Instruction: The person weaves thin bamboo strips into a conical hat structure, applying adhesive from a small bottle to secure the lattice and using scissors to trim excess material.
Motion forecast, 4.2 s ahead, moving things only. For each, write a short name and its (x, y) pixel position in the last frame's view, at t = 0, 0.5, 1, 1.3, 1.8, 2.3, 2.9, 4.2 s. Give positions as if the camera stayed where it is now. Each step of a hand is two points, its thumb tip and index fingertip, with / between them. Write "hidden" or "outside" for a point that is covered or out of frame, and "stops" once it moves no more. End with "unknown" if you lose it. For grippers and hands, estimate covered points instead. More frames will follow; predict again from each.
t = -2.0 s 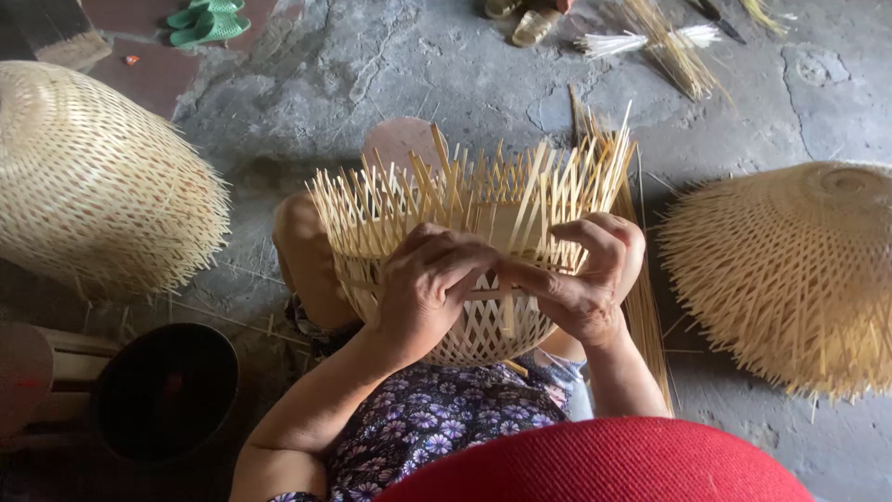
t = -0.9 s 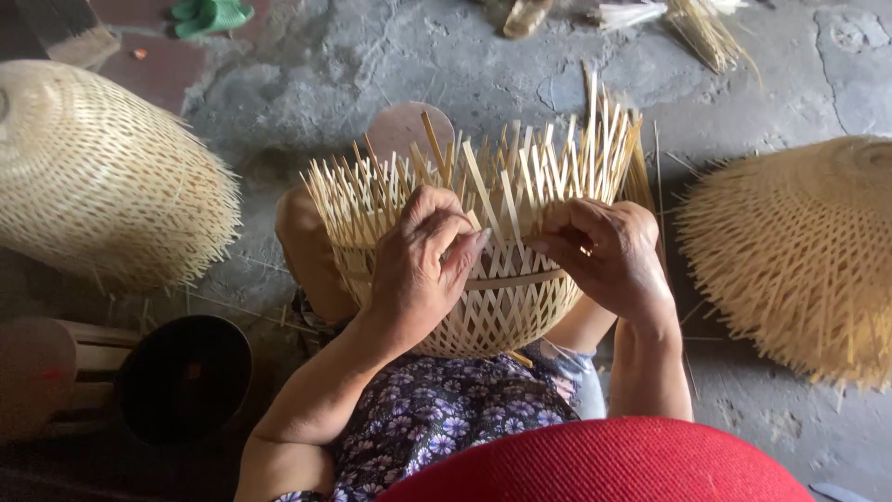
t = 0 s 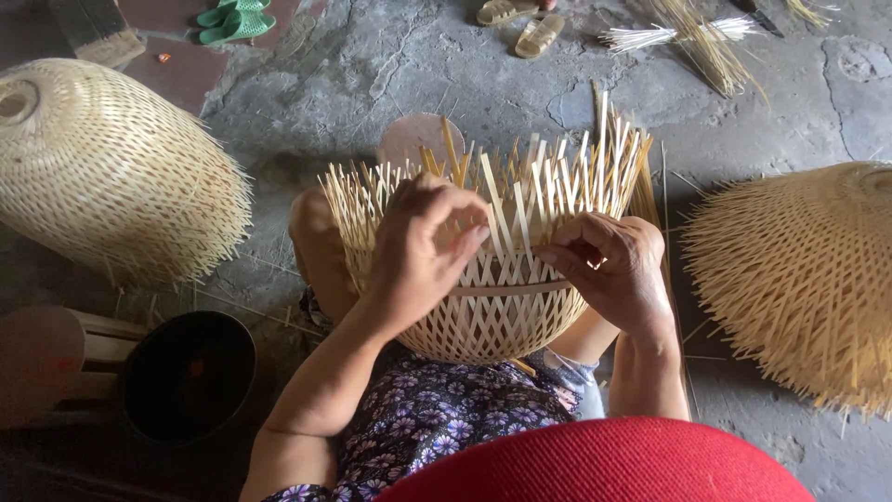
left hand: (489, 227)/(481, 216) (502, 226)/(490, 208) (520, 223)/(510, 187) (521, 236)/(509, 218) (487, 247)/(470, 196) (332, 238)/(299, 200) (330, 230)/(331, 200) (532, 276)/(538, 259)
right hand: (538, 247)/(559, 246) (539, 246)/(559, 247) (535, 249)/(556, 248) (533, 244)/(556, 244) (539, 242)/(565, 245) (668, 228)/(658, 218) (615, 254)/(622, 220) (522, 228)/(528, 190)

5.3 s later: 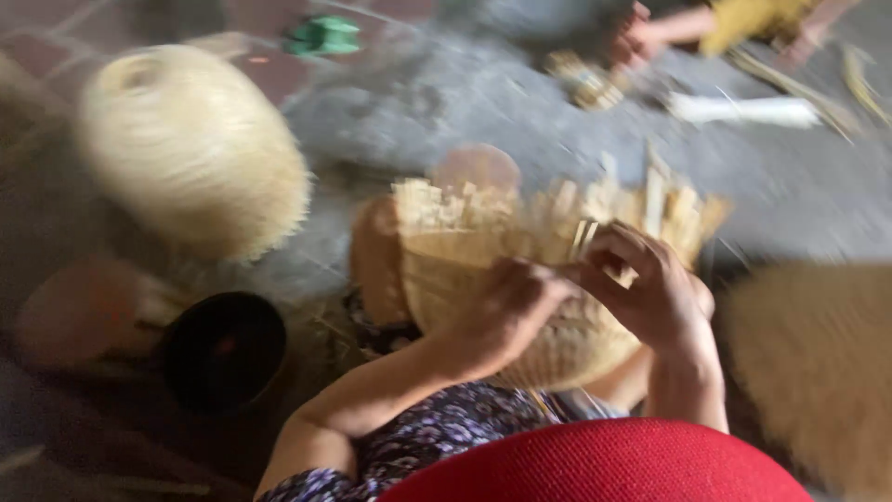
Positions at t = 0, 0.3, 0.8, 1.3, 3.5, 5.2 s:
unfinished woven bamboo basket frame: (537, 279) (539, 282) (538, 284) (541, 285) hidden (574, 259)
long thin bamboo strip: hidden hidden hidden hidden (685, 336) outside
left hand: (559, 307)/(562, 297) (544, 301)/(554, 284) (538, 299)/(552, 274) (556, 276)/(553, 268) unknown
right hand: (570, 274)/(584, 262) (580, 312)/(587, 299) (583, 292)/(589, 281) (580, 301)/(590, 285) (677, 356)/(672, 355) outside

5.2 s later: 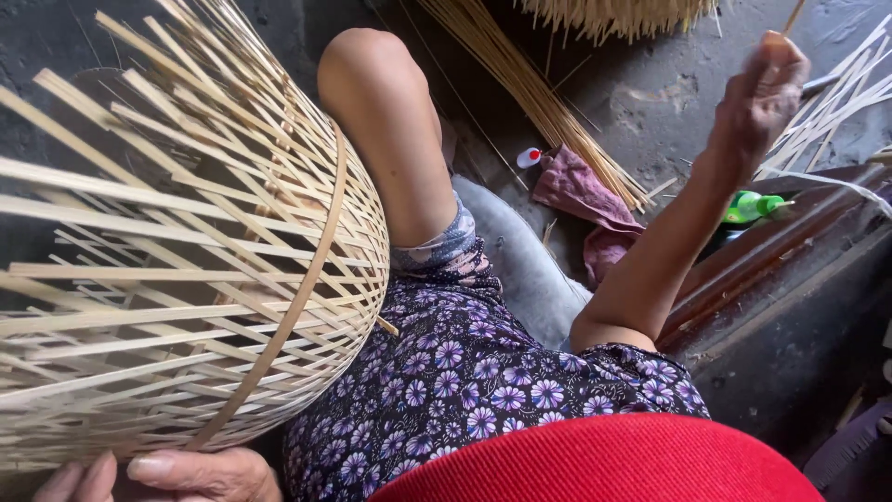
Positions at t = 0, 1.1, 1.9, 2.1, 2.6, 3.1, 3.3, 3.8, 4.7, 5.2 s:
unfinished woven bamboo basket frame: (195, 258) (117, 378) (145, 352) (144, 355) (132, 366) (139, 360) (145, 360) (136, 370) (100, 403) (68, 321)
long thin bamboo strip: (794, 14) (401, 167) (286, 142) (260, 158) (180, 162) (206, 146) (217, 168) (247, 82) (157, 122) (161, 80)
left hand: (150, 449)/(97, 460) (225, 378)/(113, 420) (239, 353)/(81, 395) (234, 355)/(82, 394) (226, 348)/(70, 400) (190, 347)/(90, 378) (197, 348)/(112, 372) (202, 356)/(141, 377) (185, 368)/(114, 391) (134, 381)/(80, 388)
right hand: (753, 43)/(762, 39) (291, 250)/(296, 242) (245, 242)/(235, 228) (241, 247)/(231, 232) (211, 272)/(192, 261) (220, 276)/(203, 259) (217, 275)/(205, 254) (204, 356)/(179, 311) (499, 144)/(500, 96) (528, 161)/(550, 121)

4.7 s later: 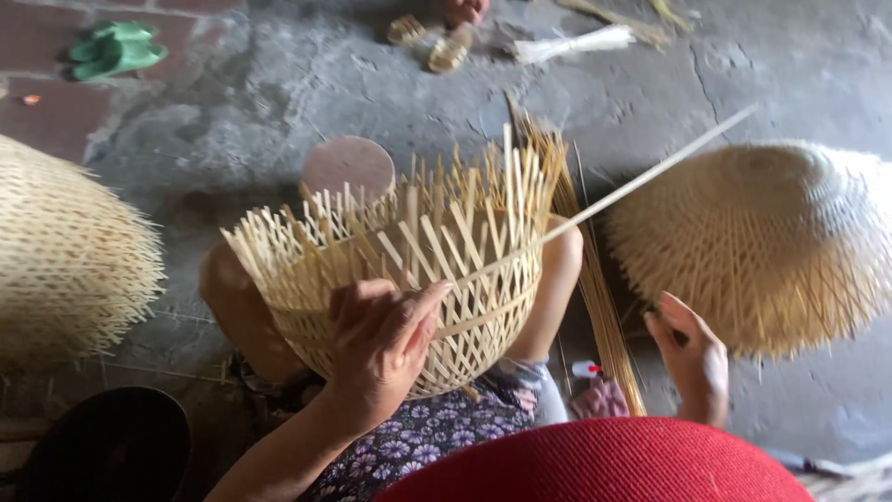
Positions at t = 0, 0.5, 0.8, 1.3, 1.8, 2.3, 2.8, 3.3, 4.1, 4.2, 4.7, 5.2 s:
unfinished woven bamboo basket frame: (404, 286) (441, 237) (443, 262) (426, 275) (424, 281) (421, 286) (418, 289) (414, 289) (414, 271) (413, 274) (417, 287) (415, 285)
long thin bamboo strip: (606, 201) (579, 182) (624, 208) (613, 219) (616, 216) (615, 217) (606, 216) (602, 212) (602, 203) (598, 205) (607, 212) (595, 210)
small glue bottle with red nozzle: (585, 370) (585, 370) (585, 370) (611, 376) (673, 320) (549, 320) (489, 297) (474, 289) (499, 288) (492, 290) (463, 310) (462, 311)
left hand: (444, 304)/(439, 285) (427, 289)/(428, 271) (449, 304)/(447, 287) (443, 320)/(441, 298) (447, 317)/(451, 293) (454, 314)/(453, 291) (447, 308)/(453, 285) (452, 311)/(457, 288) (458, 315)/(455, 291) stops
right hand: (640, 323)/(650, 297) (615, 355)/(641, 340) (581, 372)/(620, 370) (583, 364)/(613, 366) (661, 323)/(669, 313) (549, 351)/(572, 305) (520, 322)/(529, 289) (523, 323)/(523, 290) (515, 327)/(506, 284) (519, 329)/(503, 287) (525, 334)/(520, 291) (501, 337)/(491, 295)

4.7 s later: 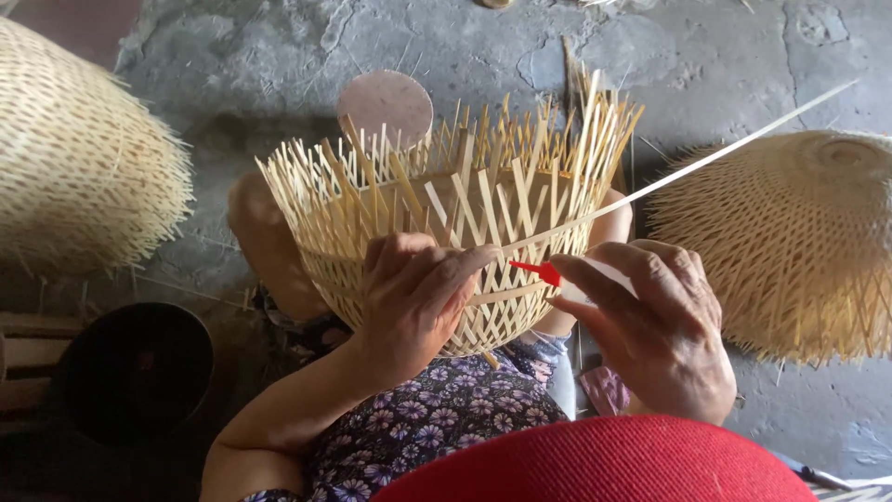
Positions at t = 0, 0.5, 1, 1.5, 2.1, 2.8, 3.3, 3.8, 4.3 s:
long thin bamboo strip: (676, 176) (663, 171) (671, 176) (665, 178) (661, 172) (635, 175) (644, 176) (656, 178) (679, 180)
small glue bottle with red nozzle: (581, 284) (563, 279) (635, 294) (619, 268) (592, 272) (640, 267) (637, 239) (631, 265) (601, 282)
left hand: (481, 279)/(484, 249) (482, 276)/(487, 249) (480, 278)/(482, 254) (480, 267)/(488, 248) (478, 273)/(485, 249) (401, 270)/(414, 241) unknown
right hand: (560, 303)/(565, 256) (533, 304)/(530, 257) (594, 317)/(633, 263) (630, 289)/(663, 246) (571, 282)/(613, 259) (644, 291)/(654, 251) (629, 263)/(637, 227) (637, 279)/(641, 242) (588, 290)/(627, 271)

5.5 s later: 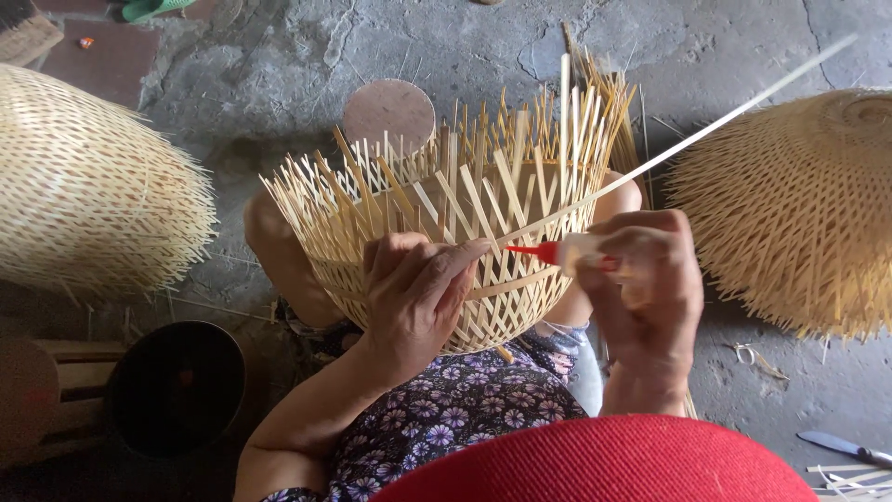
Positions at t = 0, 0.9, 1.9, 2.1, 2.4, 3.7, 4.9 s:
unfinished woven bamboo basket frame: (446, 240) (448, 238) (435, 209) (435, 210) (434, 213) (450, 232) (485, 225)
long thin bamboo strip: (672, 151) (672, 143) (615, 167) (614, 170) (613, 170) (671, 170) (647, 208)
small glue bottle with red nozzle: (583, 254) (551, 259) (729, 243) (726, 244) (731, 244) (673, 254) (696, 292)
left hand: (481, 264)/(476, 240) (480, 261)/(480, 239) (463, 256)/(462, 242) (465, 258)/(465, 243) (465, 257)/(467, 242) (484, 260)/(477, 247) (301, 345)/(267, 340)
right hand: (576, 263)/(600, 247) (545, 278)/(575, 263) (785, 250)/(731, 223) (785, 244)/(737, 214) (775, 254)/(736, 205) (689, 270)/(679, 231) (688, 284)/(675, 238)

